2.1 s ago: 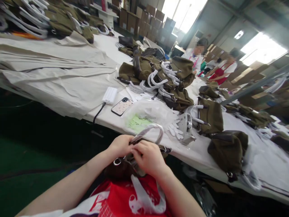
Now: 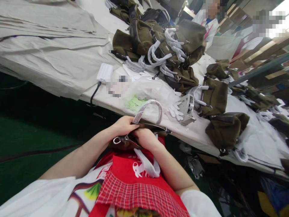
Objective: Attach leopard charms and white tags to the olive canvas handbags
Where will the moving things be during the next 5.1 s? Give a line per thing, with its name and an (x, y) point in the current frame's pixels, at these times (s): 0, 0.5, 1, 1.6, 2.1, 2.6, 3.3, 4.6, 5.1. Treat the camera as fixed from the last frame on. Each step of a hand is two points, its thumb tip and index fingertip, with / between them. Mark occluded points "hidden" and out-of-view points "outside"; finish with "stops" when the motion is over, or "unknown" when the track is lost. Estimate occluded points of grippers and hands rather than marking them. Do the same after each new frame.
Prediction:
olive canvas handbag with wrapped handles: (135, 139) (135, 139) (134, 140) (138, 139) (148, 141) (143, 146) (151, 141) (151, 141) (145, 142)
left hand: (140, 127)/(139, 129) (145, 128)/(143, 130) (145, 129)/(142, 131) (142, 135)/(147, 134) (153, 139)/(150, 140) (163, 136)/(159, 138) (171, 128)/(168, 131) (171, 128)/(167, 130) (168, 133)/(165, 135)
right hand: (135, 135)/(130, 136) (141, 133)/(141, 132) (138, 137)/(138, 138) (142, 136)/(142, 141) (162, 132)/(162, 132) (151, 138)/(150, 139) (183, 128)/(181, 127) (226, 151)/(220, 150) (212, 143)/(206, 142)

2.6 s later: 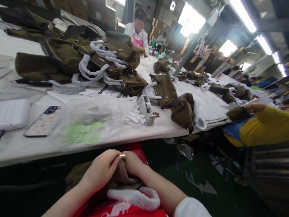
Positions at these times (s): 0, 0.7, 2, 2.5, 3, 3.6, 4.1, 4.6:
olive canvas handbag with wrapped handles: (111, 178) (120, 164) (120, 164) (111, 172) (111, 172) (110, 178) (111, 177) (111, 176)
left hand: (121, 156)/(121, 159) (136, 137)/(135, 141) (136, 137)/(135, 140) (129, 147)/(128, 150) (129, 152)/(130, 154) (118, 150)/(119, 158) stops
right hand: (118, 161)/(117, 163) (150, 129)/(148, 129) (187, 131)/(185, 131) (169, 133)/(166, 134) (150, 144)/(144, 137) (127, 152)/(124, 156) (126, 157)/(125, 164) (126, 156)/(126, 162)

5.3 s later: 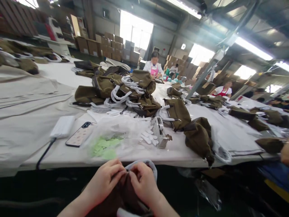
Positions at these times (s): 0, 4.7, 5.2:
olive canvas handbag with wrapped handles: (124, 196) (130, 174) (129, 193)
right hand: (133, 175)/(130, 175) (147, 158)/(142, 166) (153, 179)/(144, 187)

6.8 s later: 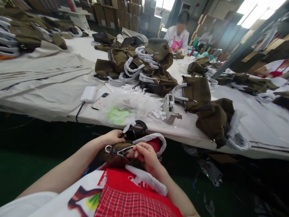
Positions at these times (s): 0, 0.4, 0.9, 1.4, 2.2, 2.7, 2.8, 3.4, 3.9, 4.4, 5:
olive canvas handbag with wrapped handles: (124, 156) (115, 146) (110, 151) (113, 151) (119, 142) (116, 136) (115, 136) (114, 140) (111, 143) (113, 142) (114, 136)
coiled dark leather strap: (137, 130) (121, 133) (127, 140) (125, 135) (133, 119) (127, 121) (122, 122) (129, 127) (125, 132) (128, 109) (129, 112)
left hand: (128, 142)/(127, 138) (122, 137)/(126, 131) (124, 143)/(128, 136) (124, 134)/(122, 137) (129, 119)/(126, 126) (125, 123)/(129, 123) (124, 124)/(127, 123) (125, 128)/(128, 130) (123, 134)/(122, 136) (119, 118)/(125, 115) (116, 122)/(119, 119)
right hand: (137, 145)/(134, 150) (124, 139)/(122, 145) (121, 146)/(119, 154) (123, 148)/(121, 155) (126, 136)/(125, 142) (126, 131)/(125, 137) (125, 131)/(124, 138) (123, 139)/(121, 147) (122, 141)/(120, 148) (120, 146)/(118, 153) (124, 135)/(123, 142)

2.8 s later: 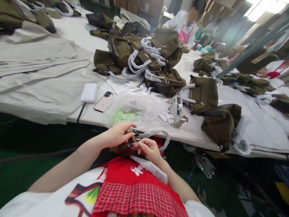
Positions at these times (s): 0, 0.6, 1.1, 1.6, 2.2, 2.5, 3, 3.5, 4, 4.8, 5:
olive canvas handbag with wrapped handles: (128, 148) (127, 153) (124, 156) (127, 154) (126, 148) (124, 146) (124, 147) (129, 147) (134, 144) (135, 148) (135, 150)
coiled dark leather strap: (134, 133) (138, 134) (134, 139) (141, 118) (142, 121) stops
left hand: (136, 134)/(138, 131) (134, 134)/(136, 135) (131, 139)/(130, 142) (131, 127)/(136, 122) (123, 127)/(126, 123) (121, 125)/(121, 126) (129, 131)/(130, 131) (130, 132)/(133, 132) (137, 131)/(135, 129) (137, 138)/(136, 142) (136, 140)/(134, 145)
right hand: (139, 143)/(136, 148) (138, 153)/(134, 159) (136, 154)/(133, 160) (135, 161)/(132, 167) (138, 147)/(135, 153) (136, 144)/(134, 149) (133, 141)/(131, 147) (133, 137)/(134, 135) (138, 138)/(140, 136) (138, 141)/(137, 141) (136, 142)/(135, 144)

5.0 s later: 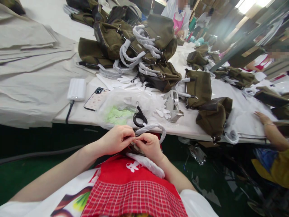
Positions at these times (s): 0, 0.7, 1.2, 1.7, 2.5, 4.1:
olive canvas handbag with wrapped handles: (133, 149) (134, 150) (135, 148) (129, 143) (137, 145) (131, 143)
coiled dark leather strap: (140, 119) (140, 119) (140, 119) (140, 119) (149, 130) hidden
left hand: (134, 138)/(132, 144) (135, 137)/(133, 142) (137, 134)/(135, 140) (134, 117)/(133, 123) (142, 131)/(140, 132) (123, 135)/(123, 135)
right hand: (134, 140)/(133, 142) (135, 140)/(133, 139) (138, 136)/(137, 137) (141, 136)/(139, 137) (146, 147)/(146, 143) (165, 119)/(163, 120)

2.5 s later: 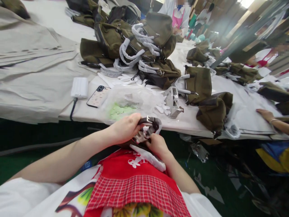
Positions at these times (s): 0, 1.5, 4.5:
olive canvas handbag with wrapped handles: (138, 140) (132, 137) hidden
left hand: (141, 124)/(140, 125) (124, 129)/(124, 130) unknown
right hand: (146, 142)/(147, 138) (164, 115)/(162, 115) (188, 98)/(188, 98)

